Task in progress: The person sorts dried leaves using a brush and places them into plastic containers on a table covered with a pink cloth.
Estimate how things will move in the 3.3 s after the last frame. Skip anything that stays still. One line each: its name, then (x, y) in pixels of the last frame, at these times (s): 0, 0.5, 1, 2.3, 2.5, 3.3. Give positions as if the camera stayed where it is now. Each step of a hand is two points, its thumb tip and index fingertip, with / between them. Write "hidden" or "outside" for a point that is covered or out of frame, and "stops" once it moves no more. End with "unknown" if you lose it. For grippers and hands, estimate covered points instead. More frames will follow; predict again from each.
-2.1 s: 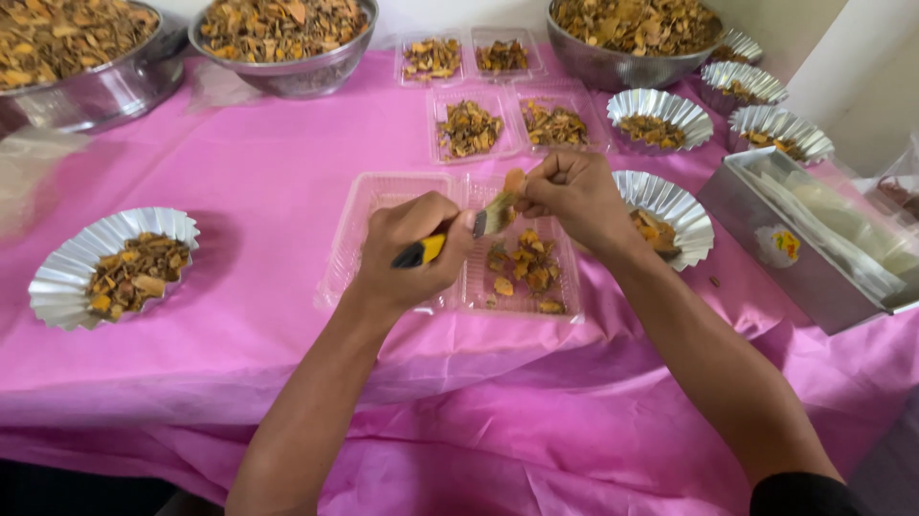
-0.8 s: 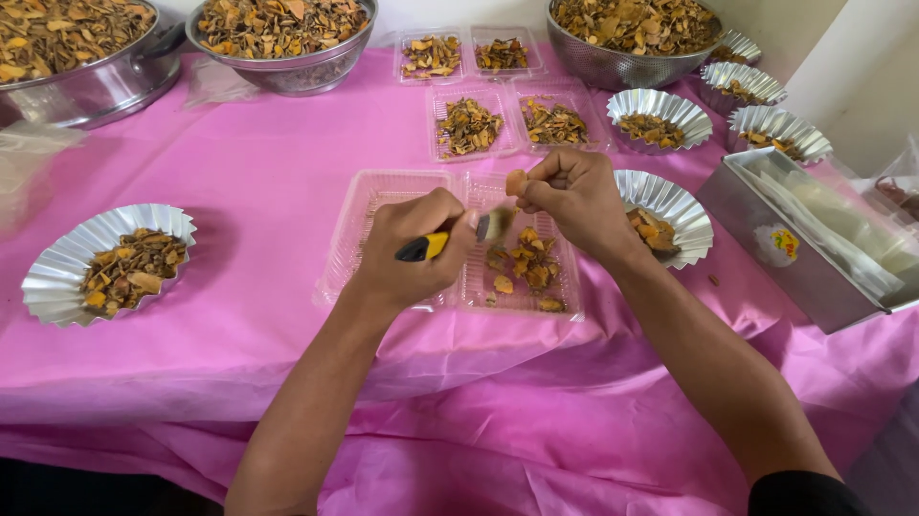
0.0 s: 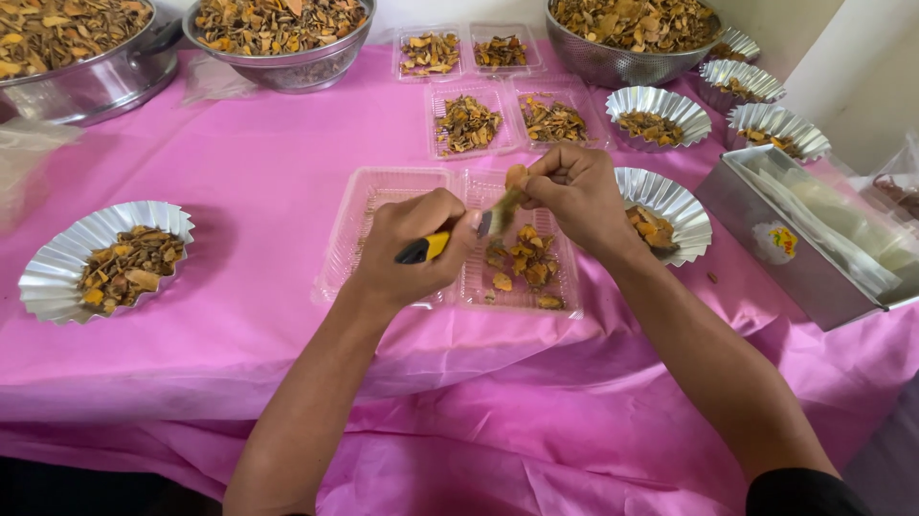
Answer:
yellow and black paintbrush: (459, 232) (453, 225) (434, 221) (434, 209) (428, 215) (420, 209)
left hand: (476, 213)/(455, 231) (469, 202)/(451, 226) (442, 197)/(434, 225) (442, 193)/(436, 216) stops

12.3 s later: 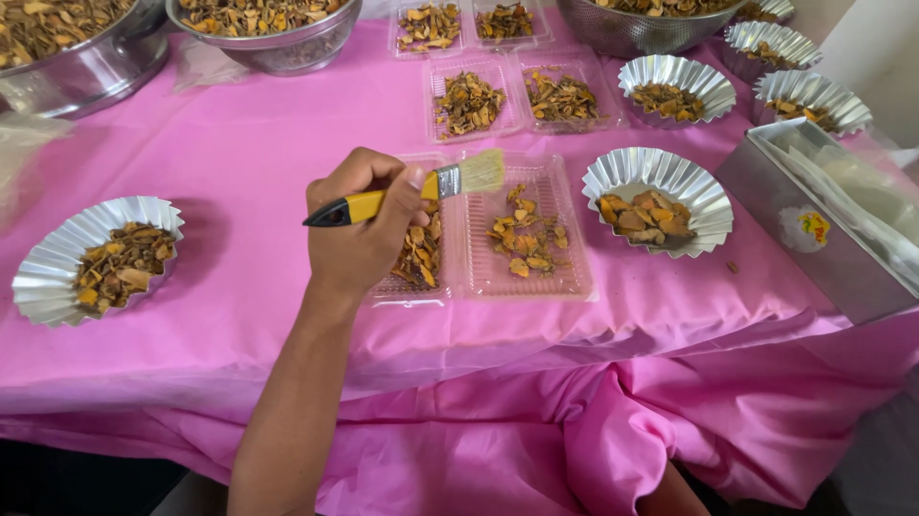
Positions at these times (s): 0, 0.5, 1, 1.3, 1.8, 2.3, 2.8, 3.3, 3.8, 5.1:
yellow and black paintbrush: (405, 193) (406, 209) (406, 216) (414, 215) (421, 223) (449, 246) (467, 232) (475, 236) (476, 236) (469, 244)
brown dried leaf piece: hidden hidden hidden hidden hidden (520, 197) (531, 176) (534, 178) (542, 176) (542, 180)
left hand: (417, 170)/(414, 194) (420, 182)/(414, 206) (426, 187)/(417, 209) (430, 192)/(420, 211) (440, 198)/(428, 218) (466, 221)/(450, 242) (482, 214)/(470, 231) (488, 222)/(482, 238) (491, 227)/(481, 238) (482, 234)/(475, 242)

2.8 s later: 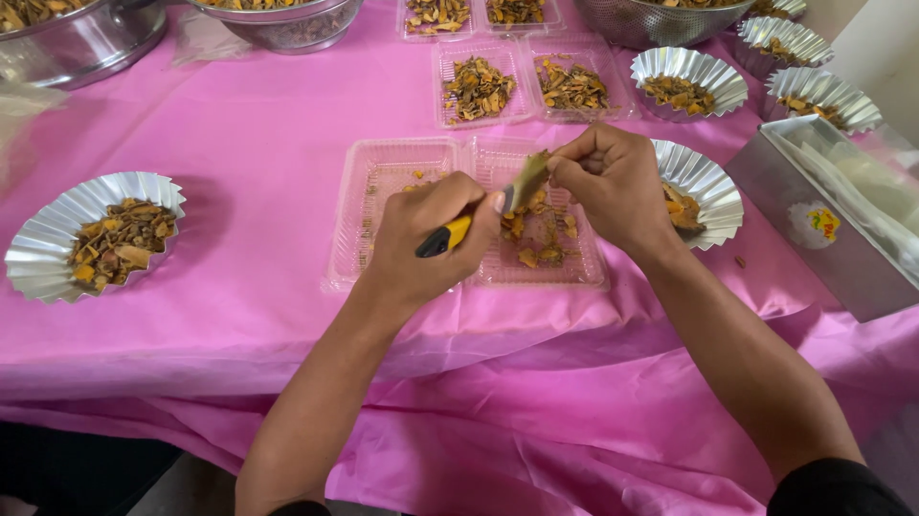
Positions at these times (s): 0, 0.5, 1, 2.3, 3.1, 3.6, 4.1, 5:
yellow and black paintbrush: (481, 212) (489, 216) (490, 216) (483, 224) (488, 220) (471, 209) (455, 219) (469, 213)
brown dried leaf piece: (543, 161) (546, 163) (555, 160) (554, 164) (552, 162) (550, 155) (554, 158) (575, 158)
left hand: (498, 194)/(484, 211) (504, 202)/(496, 218) (506, 207)/(495, 219) (497, 214)/(489, 222) (499, 214)/(491, 221) (485, 206)/(476, 216) (468, 198)/(458, 219) (472, 191)/(463, 213)
right hand: (554, 163)/(552, 159) (555, 163)/(551, 159) (556, 157)/(553, 152) (549, 161)/(554, 158) (553, 154)/(560, 151) (561, 150)/(569, 145) (566, 145)/(565, 141) (573, 155)/(566, 154)

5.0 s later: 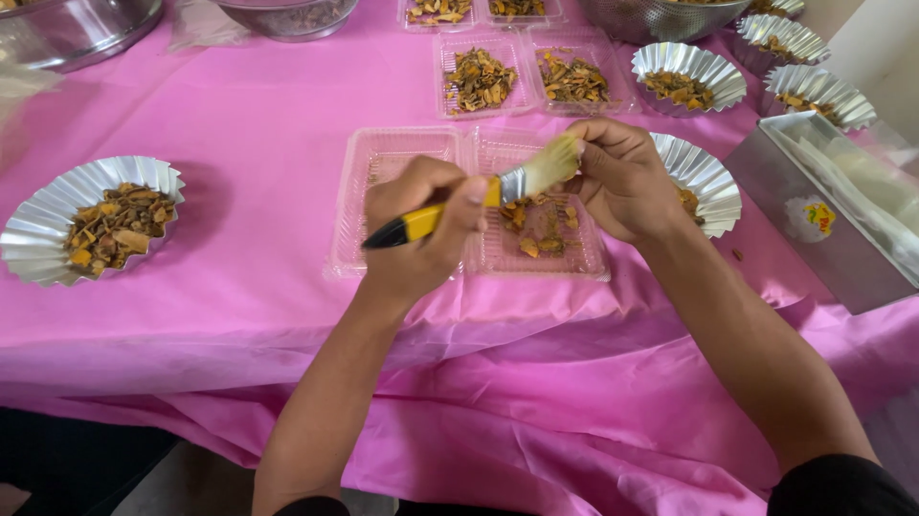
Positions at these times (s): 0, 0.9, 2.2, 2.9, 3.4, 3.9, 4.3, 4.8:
yellow and black paintbrush: (472, 201) (449, 206) (453, 200) (461, 214) (461, 178) (484, 136) (484, 161) (481, 194)
brown dried leaf piece: (576, 151) (557, 160) (561, 156) (661, 151) hidden hidden hidden hidden
left hand: (476, 179)/(467, 201) (467, 177)/(456, 207) (465, 177)/(460, 204) (469, 198)/(452, 211) (474, 188)/(459, 170) (492, 158)/(504, 118) (493, 183)/(503, 146) (481, 196)/(490, 185)
right hand: (574, 148)/(567, 147) (565, 149)/(559, 151) (568, 148)/(561, 149) (674, 144)/(666, 150) (606, 162)/(604, 160) (540, 248)/(536, 238) (545, 233)/(540, 231) (541, 156)/(537, 154)

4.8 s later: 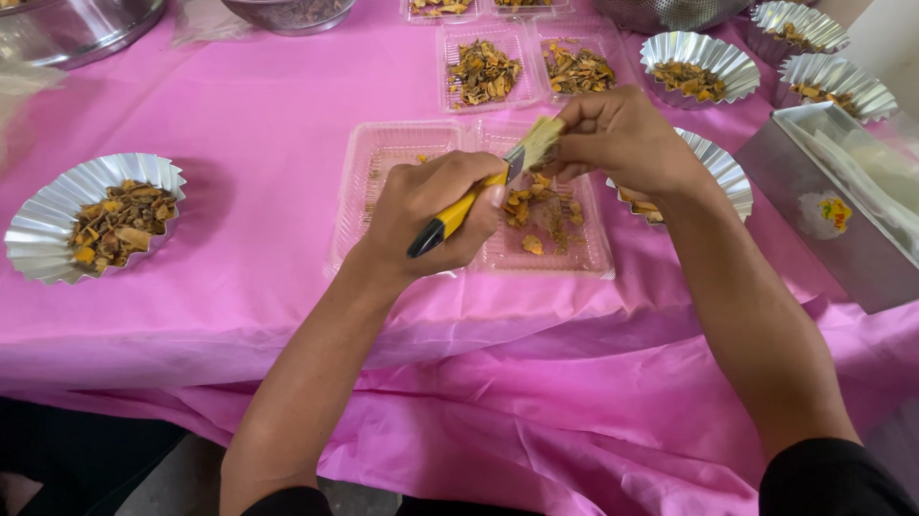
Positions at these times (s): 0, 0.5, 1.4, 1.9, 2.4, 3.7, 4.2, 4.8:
yellow and black paintbrush: (485, 189) (478, 188) (464, 168) (433, 153) (431, 154) (420, 164) (432, 175) (440, 172)
thin tan dried leaf piece: (553, 132) (543, 134) (550, 115) (543, 143) (536, 150) (532, 152) (535, 149) hidden
left hand: (485, 192)/(495, 180) (487, 184)/(493, 186) (470, 164)/(479, 162) (438, 148)/(455, 144) (442, 147)/(457, 148) (433, 148)/(448, 158) (446, 156)/(449, 178) (453, 161)/(452, 170)
right hand: (548, 149)/(544, 148) (548, 131)/(552, 130) (542, 129)/(541, 129) (549, 133)/(543, 130) (548, 135)/(541, 134) (541, 139)/(536, 140) (552, 132)/(546, 135) (662, 134)/(660, 145)

